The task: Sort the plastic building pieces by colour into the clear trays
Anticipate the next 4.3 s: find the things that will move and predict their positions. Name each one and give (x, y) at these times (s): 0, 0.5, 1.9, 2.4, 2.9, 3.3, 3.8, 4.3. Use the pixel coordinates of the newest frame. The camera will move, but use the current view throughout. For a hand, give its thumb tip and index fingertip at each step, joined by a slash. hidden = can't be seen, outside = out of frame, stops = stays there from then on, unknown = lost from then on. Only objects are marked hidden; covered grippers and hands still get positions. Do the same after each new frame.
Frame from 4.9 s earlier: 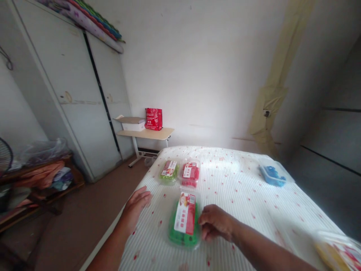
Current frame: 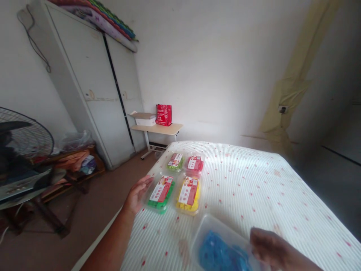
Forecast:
clear plastic tub: (225, 250) (170, 247) (167, 243) (216, 248) (241, 227) (243, 218) (244, 216) (246, 219)
bunch of blue building pieces: (223, 255) (170, 251) (168, 248) (212, 261) (243, 229) (245, 220) (244, 218) (246, 222)
right hand: (256, 251)/(261, 259) (192, 223)/(196, 229) (188, 256)/(183, 235) outside/(226, 236) (263, 226)/(250, 221) (260, 213)/(246, 209) (262, 206)/(249, 199) (260, 226)/(236, 201)

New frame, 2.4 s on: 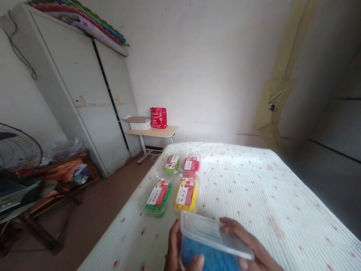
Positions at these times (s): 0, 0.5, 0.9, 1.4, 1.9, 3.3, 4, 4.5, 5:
clear plastic tub: (213, 245) (237, 222) (239, 213) (240, 211) (242, 214) (233, 190) (238, 186) (249, 234) (219, 207)
bunch of blue building pieces: (210, 257) (238, 223) (240, 214) (240, 213) (241, 216) (234, 199) stops
right hand: (240, 264)/(223, 232) (257, 219)/(245, 216) (254, 207)/(241, 204) (256, 200)/(244, 195) (254, 219)/(232, 198) (247, 195)/(240, 194) (252, 193)/(247, 189) (269, 185)/(266, 187) (256, 195)/(255, 193)

